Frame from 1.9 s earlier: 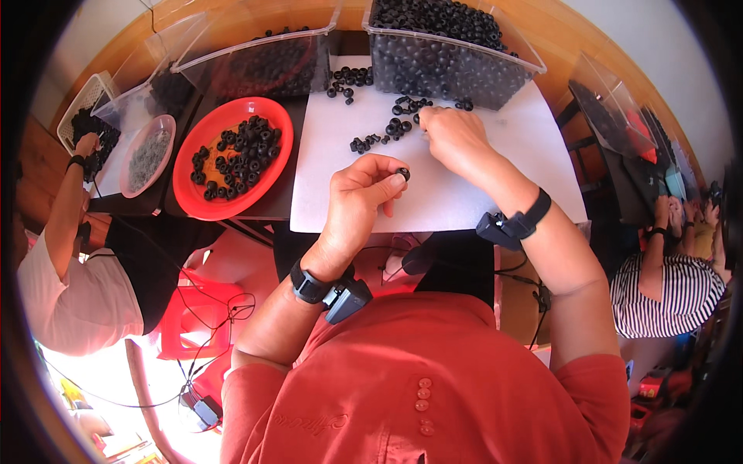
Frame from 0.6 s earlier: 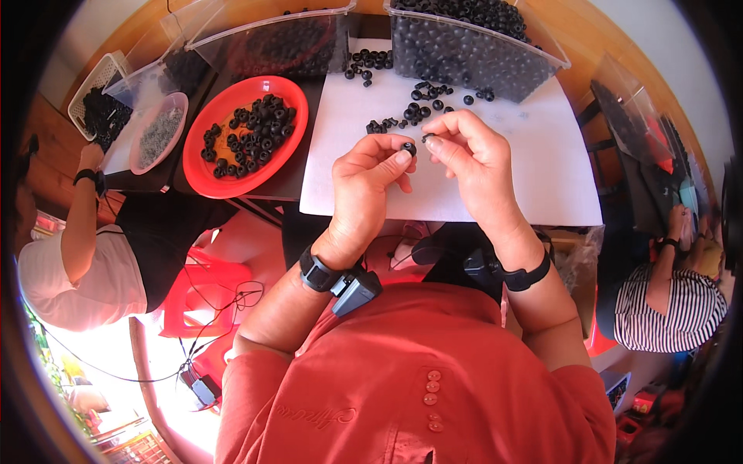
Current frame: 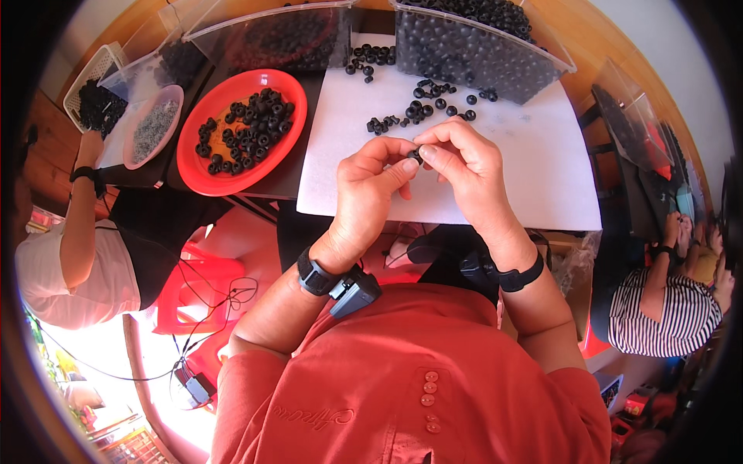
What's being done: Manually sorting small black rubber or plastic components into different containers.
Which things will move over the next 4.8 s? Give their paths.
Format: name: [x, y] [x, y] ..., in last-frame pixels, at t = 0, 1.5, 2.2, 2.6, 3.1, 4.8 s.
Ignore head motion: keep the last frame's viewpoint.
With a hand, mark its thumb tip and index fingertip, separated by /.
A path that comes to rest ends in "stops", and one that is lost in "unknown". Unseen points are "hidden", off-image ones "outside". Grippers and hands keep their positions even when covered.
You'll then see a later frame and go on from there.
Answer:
right hand: [426, 151]/[426, 145] [429, 140]/[429, 139] [421, 147]/[426, 149] [431, 152]/[432, 150] [432, 168]/[434, 160] [413, 179]/[421, 166]

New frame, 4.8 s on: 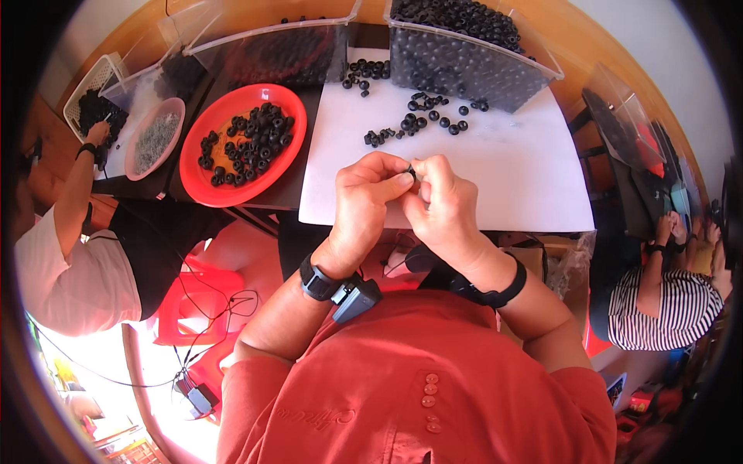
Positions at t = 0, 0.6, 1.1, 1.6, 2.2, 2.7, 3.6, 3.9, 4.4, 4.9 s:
round black plastic shell: hidden hidden hidden hidden hidden hidden [445, 142] [445, 142] [445, 142] [438, 190]
left hand: [406, 174]/[408, 167] [416, 181]/[421, 190] [394, 172]/[401, 180] [313, 140]/[305, 110] [413, 175]/[394, 119] [424, 180]/[395, 120] [414, 176]/[395, 121] [406, 172]/[392, 125] [397, 177]/[398, 156] [420, 187]/[422, 176]
right hand: [410, 189]/[417, 176] [413, 183]/[428, 178] [418, 188]/[427, 171] [513, 127]/[507, 124] [473, 121]/[465, 112] [435, 112]/[434, 99] [479, 136]/[471, 132] [458, 125]/[448, 121] [464, 147]/[454, 139] [445, 196]/[447, 185]

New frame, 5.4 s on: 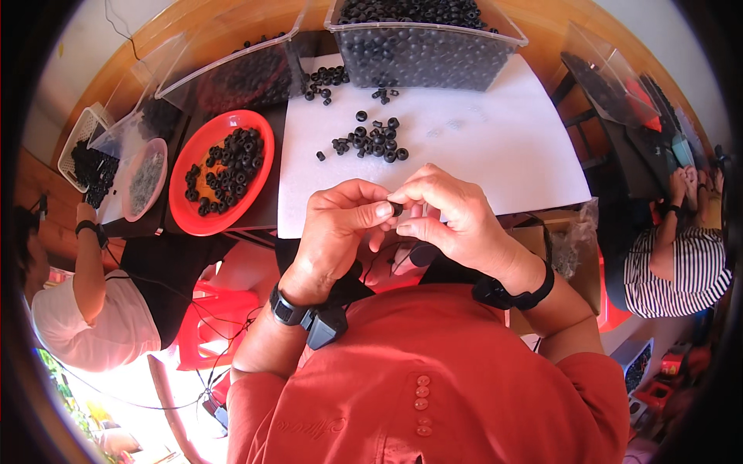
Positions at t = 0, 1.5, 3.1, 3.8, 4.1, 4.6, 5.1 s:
round black plastic shell: [396, 209] [388, 183] [338, 178] [330, 175] [330, 143] [344, 144] [353, 146]
small black plastic plunger: hidden hidden hidden [358, 163] [323, 225] [333, 218] [344, 223]
left hand: [387, 201]/[390, 196] [387, 192]/[391, 179] [333, 178]/[340, 172] [324, 177]/[332, 166] [317, 145]/[329, 137] [330, 144]/[344, 139] [342, 146]/[354, 140]
right hand: [402, 219]/[403, 201] [409, 129]/[406, 128] [404, 162]/[400, 157] [369, 169]/[361, 162] [331, 221]/[330, 220] [347, 216]/[342, 210] [344, 229]/[355, 220]

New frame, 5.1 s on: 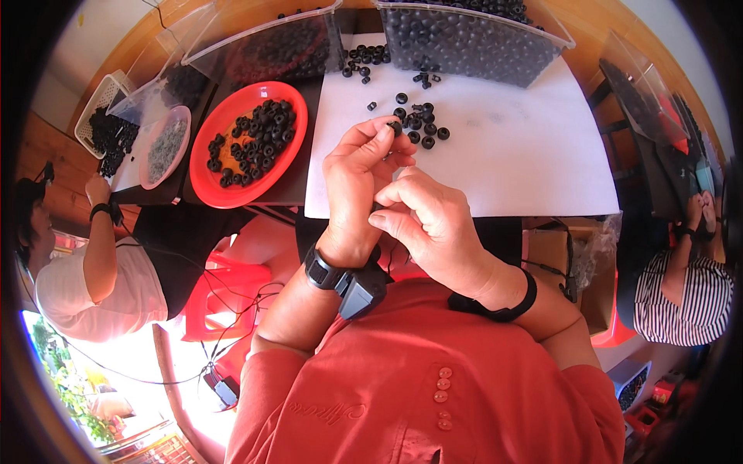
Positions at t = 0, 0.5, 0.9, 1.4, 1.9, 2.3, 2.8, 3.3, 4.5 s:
round black plastic shell: [394, 129] [389, 138] [389, 138] [388, 138] [389, 140] [401, 148] [402, 150] stops
small black plastic plunger: [378, 208] hidden hidden hidden hidden [411, 133] [408, 141] stops
left hand: [382, 127]/[395, 122] [379, 138]/[389, 131] [379, 141]/[384, 131] [382, 143]/[386, 129] [385, 147]/[389, 133] [396, 154]/[401, 139] [402, 155]/[404, 145] stops
right hand: [378, 214]/[390, 206] [380, 208]/[386, 197] [381, 207]/[385, 198] [378, 209]/[383, 200] [382, 212]/[383, 202] [420, 136]/[417, 127] [416, 144]/[412, 137] stops

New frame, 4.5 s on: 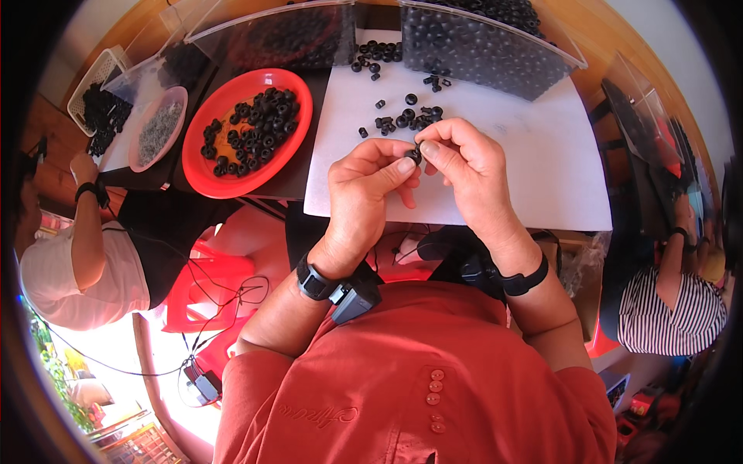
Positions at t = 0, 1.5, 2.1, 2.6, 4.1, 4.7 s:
round black plastic shell: [413, 157] [411, 165] [411, 166] [410, 165] [412, 168] [417, 173]
left hand: [406, 159]/[410, 149] [409, 166]/[410, 158] [408, 166]/[408, 159] [407, 161]/[411, 156] [399, 174]/[404, 166] [407, 172]/[409, 167]
right hand: [426, 144]/[426, 144] [420, 174]/[426, 163] [425, 171]/[420, 159] [409, 174]/[418, 165] [413, 171]/[414, 166] [426, 167]/[422, 166]

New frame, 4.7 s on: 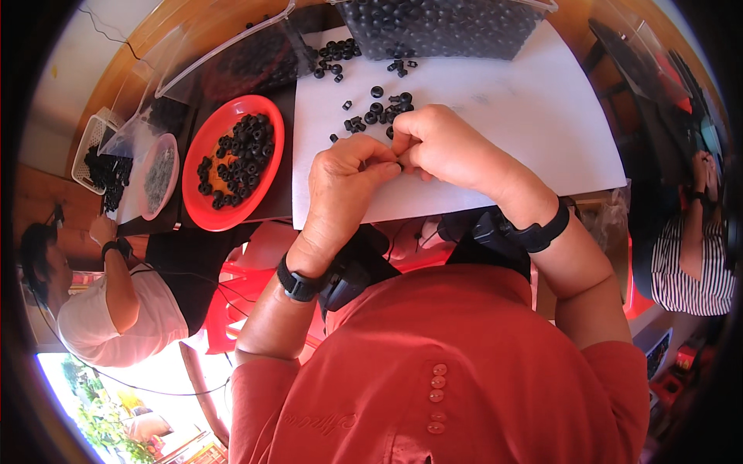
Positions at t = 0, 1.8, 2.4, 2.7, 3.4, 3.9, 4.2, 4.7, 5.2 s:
round black plastic shell: [399, 166] hidden [337, 167] hidden hidden hidden hidden hidden hidden
tiny metal spring: hidden hidden hidden hidden hidden [451, 158] [430, 166] [449, 155] [453, 155]
left hand: [389, 168]/[390, 162] [397, 164]/[396, 159] [340, 172]/[332, 165] [268, 156]/[261, 137] [425, 151]/[427, 141] [441, 160]/[450, 167] [424, 167]/[430, 175] [368, 107]/[371, 101] [370, 128]/[370, 122]
right hand: [406, 158]/[403, 158] [410, 145]/[404, 153] [478, 154]/[484, 151] [492, 128]/[490, 125] [468, 114]/[470, 111] [456, 163]/[455, 158] [438, 169]/[437, 165] [454, 159]/[458, 154] [458, 158]/[462, 156]

